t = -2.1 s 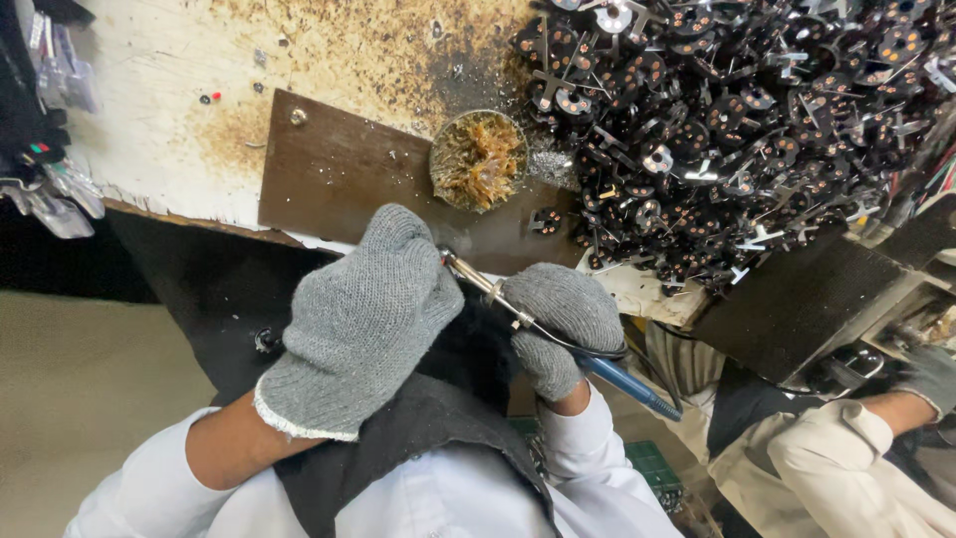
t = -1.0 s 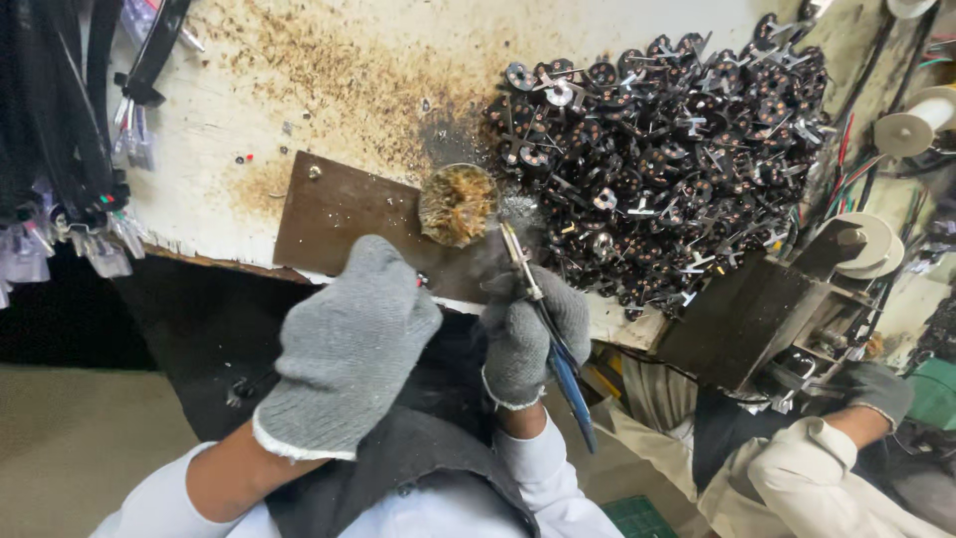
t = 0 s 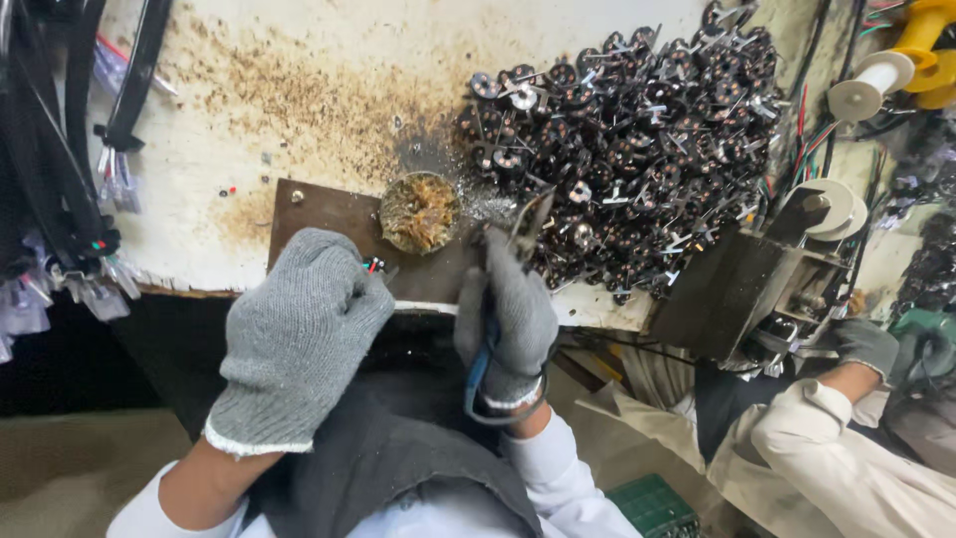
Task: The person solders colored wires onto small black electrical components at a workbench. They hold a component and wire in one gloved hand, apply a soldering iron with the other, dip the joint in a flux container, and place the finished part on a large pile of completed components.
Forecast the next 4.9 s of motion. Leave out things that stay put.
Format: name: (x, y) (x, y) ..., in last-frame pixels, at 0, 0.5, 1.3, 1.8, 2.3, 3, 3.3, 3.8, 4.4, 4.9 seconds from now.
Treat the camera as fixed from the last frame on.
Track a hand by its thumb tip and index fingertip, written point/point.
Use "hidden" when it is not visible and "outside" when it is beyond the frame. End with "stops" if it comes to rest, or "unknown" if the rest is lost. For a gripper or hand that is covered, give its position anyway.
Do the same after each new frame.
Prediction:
blue-handled soldering iron: (500, 306) (463, 323) (498, 318) (484, 323) (487, 313) (500, 307) (518, 316) (534, 310) (545, 347) (527, 334)
black cable with colored wires: (299, 321) (299, 322) (309, 321) (291, 415) hidden hidden hidden (299, 109) (388, 365) (405, 352)
small round black component: (375, 266) (374, 265) (371, 260) (323, 302) hidden hidden hidden hidden hidden hidden
small round black component: (468, 263) (428, 273) (418, 280) stops
left hand: (378, 283)/(357, 279) (370, 284)/(351, 288) (366, 283)/(347, 290) (299, 308)/(285, 271) outside (475, 415)/(476, 404) (235, 127)/(241, 127) (268, 190)/(273, 153) (424, 359)/(422, 343) (436, 349)/(430, 330)
right hand: (483, 273)/(485, 248) (432, 299)/(439, 279) (481, 278)/(490, 259) (459, 297)/(466, 280) (469, 278)/(477, 260) (477, 269)/(472, 255) (497, 272)/(518, 250) (508, 288)/(529, 252) (519, 339)/(564, 302) (466, 333)/(514, 293)

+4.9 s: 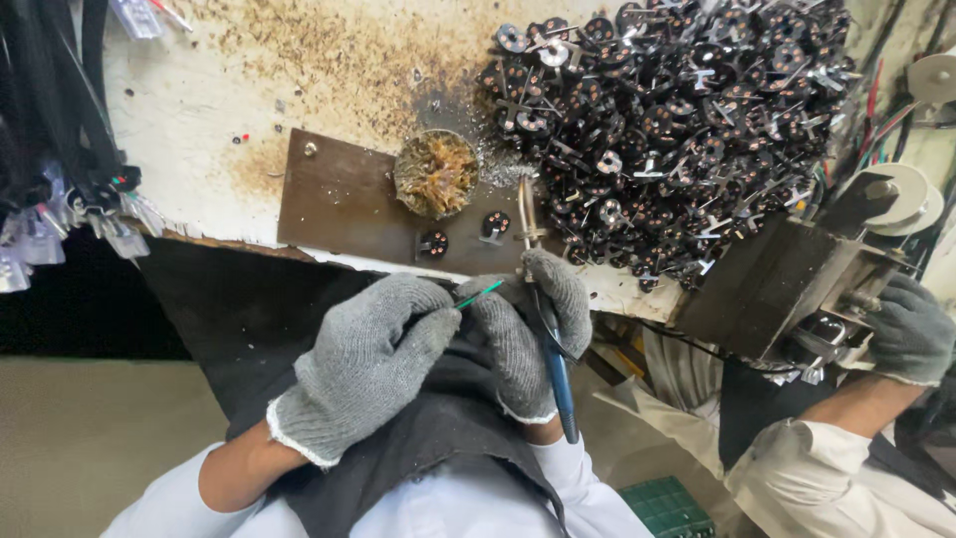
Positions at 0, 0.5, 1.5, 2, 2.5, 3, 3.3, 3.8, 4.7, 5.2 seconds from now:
blue-handled soldering iron: (545, 314) (533, 300) (536, 299) (538, 320) (495, 295) (524, 311) (546, 344) (521, 356) (548, 339) (541, 342)
black cable with colored wires: (418, 321) (422, 323) (420, 321) (368, 292) (349, 262) (346, 287) (344, 287) (339, 287) (332, 282) (331, 277)
left hand: (449, 319)/(444, 300) (448, 327)/(446, 302) (440, 315)/(437, 296) (410, 266)/(399, 258) (416, 232)/(403, 230) (415, 275)/(401, 259) (415, 282)/(404, 267) (422, 284)/(406, 269) stops
right hand: (482, 308)/(534, 270) (468, 314)/(513, 263) (475, 305)/(529, 249) (476, 317)/(547, 284) (455, 274)/(481, 262) (496, 291)/(513, 272) (499, 326)/(501, 314) (489, 339)/(493, 315) (499, 316)/(511, 302) (487, 344)/(494, 317)

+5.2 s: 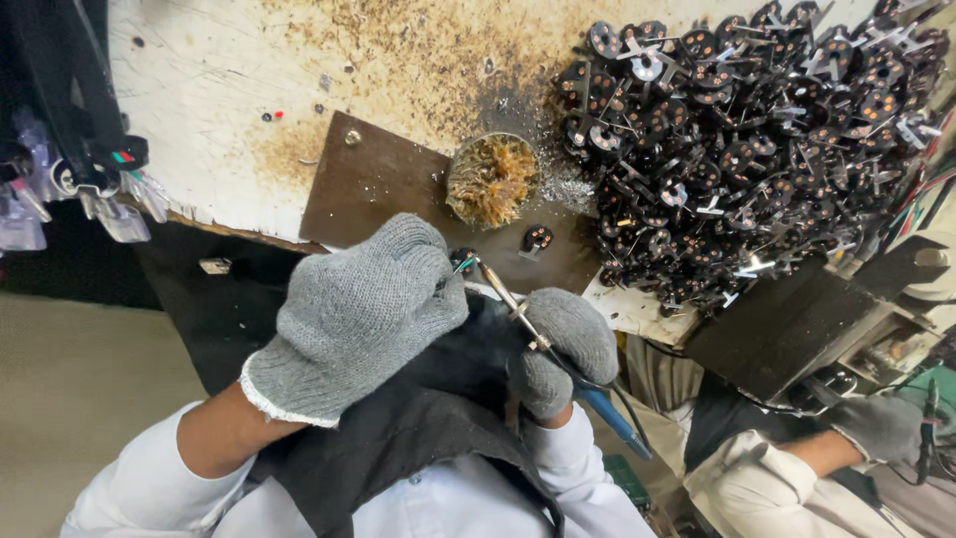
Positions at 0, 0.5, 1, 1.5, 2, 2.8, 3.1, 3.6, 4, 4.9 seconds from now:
blue-handled soldering iron: (556, 356) (556, 354) (535, 368) (558, 347) (623, 330) (556, 304) (595, 295) (567, 318) (541, 312) (548, 330)
black cable with colored wires: (351, 272) (347, 273) (347, 269) (350, 269) (354, 279) (341, 269) (331, 269) (378, 281) (363, 273) (405, 305)
small round black component: (463, 260) (463, 260) (463, 260) (463, 260) (465, 260) (445, 262) (433, 253) (487, 269) (485, 268) (505, 285)
small round black component: (538, 238) (538, 238) (538, 238) (538, 238) (538, 238) (536, 240) (573, 232) stops
left hand: (455, 290)/(435, 278) (458, 294)/(435, 280) (455, 292)/(433, 280) (458, 288)/(438, 277) (450, 290)/(427, 276) (430, 278)/(409, 277) (416, 275)/(397, 276) (500, 279)/(472, 276) (446, 293)/(429, 283) (462, 339)/(476, 309)
right hand: (500, 350)/(509, 322) (498, 345)/(505, 320) (501, 340)/(509, 313) (501, 339)/(508, 310) (612, 335)/(585, 306) (519, 265)/(547, 247) (527, 258)/(578, 249) (538, 298)/(569, 286) (511, 276)/(507, 255) (477, 335)/(527, 313)

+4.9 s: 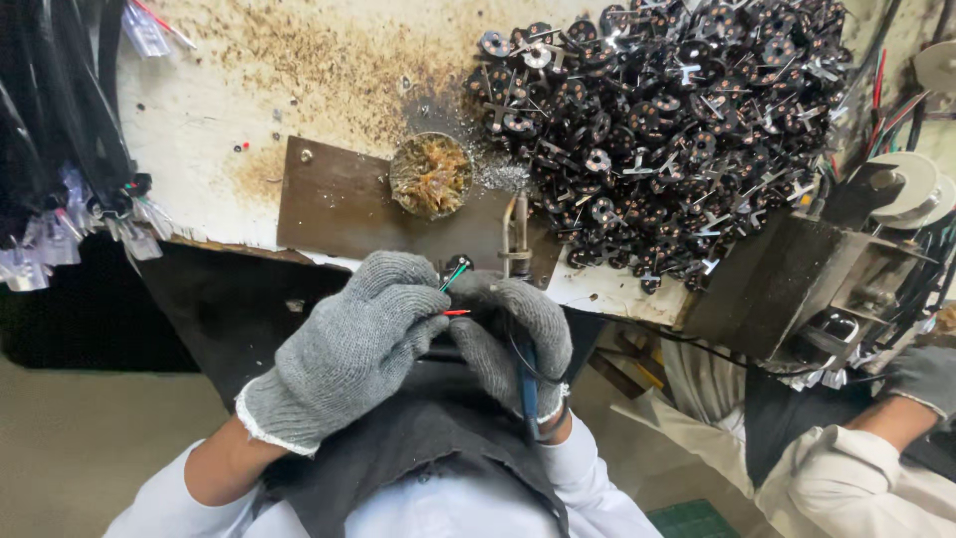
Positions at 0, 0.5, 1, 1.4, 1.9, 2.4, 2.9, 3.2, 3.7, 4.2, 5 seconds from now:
blue-handled soldering iron: (521, 314) (529, 295) (529, 297) (490, 302) (468, 306) (481, 304) (554, 338) (532, 383) (540, 367) (544, 372) (535, 379)
black cable with colored wires: (381, 302) (374, 302) (341, 275) (363, 298) (355, 286) (348, 292) (351, 293) (349, 290) (349, 291) (351, 291) (347, 283)
small round black component: (460, 267) (448, 260) (433, 251) (444, 261) (436, 256) (428, 251) stops
left hand: (434, 326)/(439, 294) (438, 307)/(430, 294) (418, 251)/(400, 254) (419, 273)/(406, 266) (411, 262)/(412, 254) (423, 276)/(410, 268) (426, 273)/(413, 273) (430, 279)/(413, 275) (433, 274)/(418, 263) (430, 281)/(413, 270) (433, 282)/(413, 272)
right hand: (459, 330)/(494, 297) (473, 287)/(488, 266) (481, 271)/(492, 260) (423, 279)/(455, 268) (422, 282)/(447, 271) (438, 285)/(462, 277) (492, 314)/(492, 308) (508, 361)/(503, 346) (505, 342)/(502, 326) (513, 341)/(508, 324) (514, 340)/(507, 323)

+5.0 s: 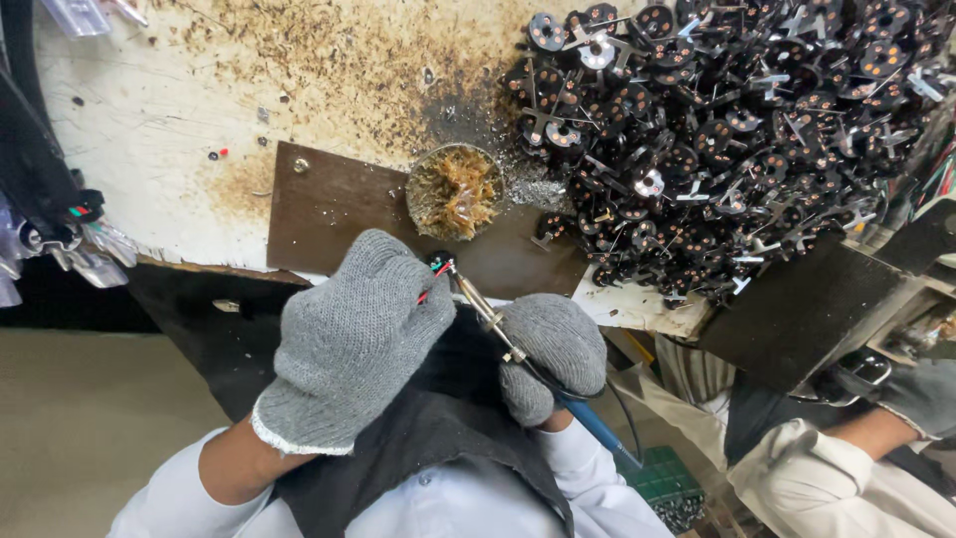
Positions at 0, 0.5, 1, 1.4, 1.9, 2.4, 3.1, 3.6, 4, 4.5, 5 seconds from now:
blue-handled soldering iron: (538, 374) (539, 362) (540, 350) (536, 349) (621, 365) (582, 335) (590, 216) (545, 333) (517, 303) (512, 316) (506, 331)
black cable with colored wires: (347, 296) (348, 295) (347, 294) (347, 292) (347, 293) (338, 301) (294, 286) (315, 281) (312, 296) (270, 376) hidden
small round black component: (441, 265) (439, 262) (440, 262) (440, 259) (442, 258) (442, 260) (391, 234) (411, 212) (397, 240) (361, 313) hidden
left hand: (444, 295)/(423, 285) (448, 293)/(424, 283) (443, 285)/(422, 281) (441, 286)/(420, 277) (442, 283)/(421, 280) (451, 269)/(426, 274) (395, 260)/(370, 263) (416, 237)/(394, 238) (398, 266)/(375, 272) (258, 354)/(265, 325) outside
right hand: (519, 332)/(511, 312) (516, 327)/(508, 306) (514, 332)/(504, 312) (513, 328)/(502, 308) (606, 349)/(593, 303) (572, 285)/(583, 260) (562, 180)/(600, 152) (520, 277)/(545, 267) (499, 270)/(510, 247) (488, 279)/(491, 253) (488, 281)/(498, 265)

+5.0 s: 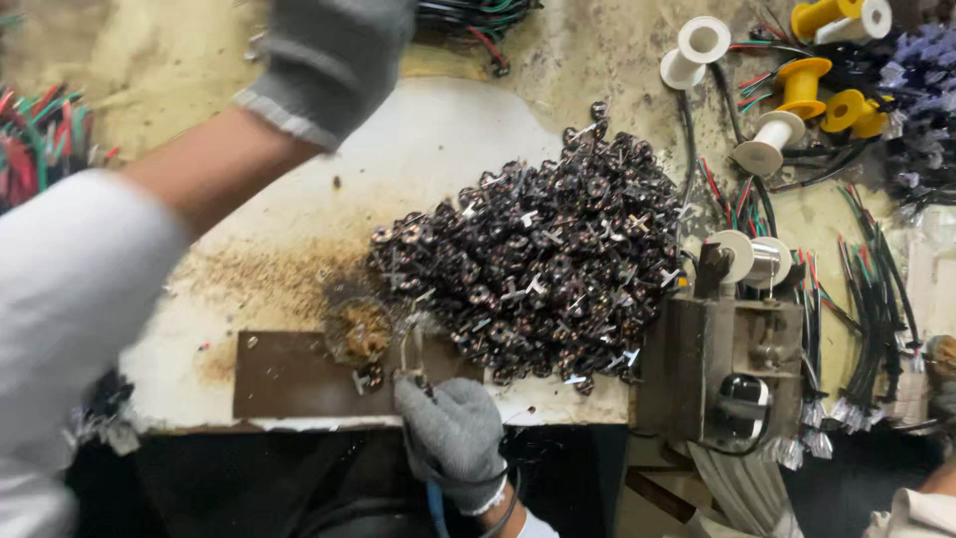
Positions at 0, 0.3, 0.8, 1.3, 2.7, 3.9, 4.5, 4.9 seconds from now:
blue-handled soldering iron: (423, 441) (427, 422) (569, 437) (487, 453) (474, 432) (480, 437) (488, 432) (481, 429)
black cable with colored wires: hidden hidden (76, 283) (377, 502) (374, 476) (373, 483) stops
left hand: (383, 26)/(393, 32) (158, 284)/(101, 293) (109, 294)/(89, 295) (397, 493)/(395, 467) (392, 476)/(394, 472) (388, 472)/(392, 477) (388, 478)/(384, 467) (385, 482)/(380, 465)
right hand: (405, 405)/(397, 384) (413, 392)/(406, 366) (474, 396)/(480, 371) (462, 428)/(513, 396) (420, 468)/(454, 399) (423, 490)/(475, 402) (425, 460)/(479, 386) (418, 460)/(472, 384)

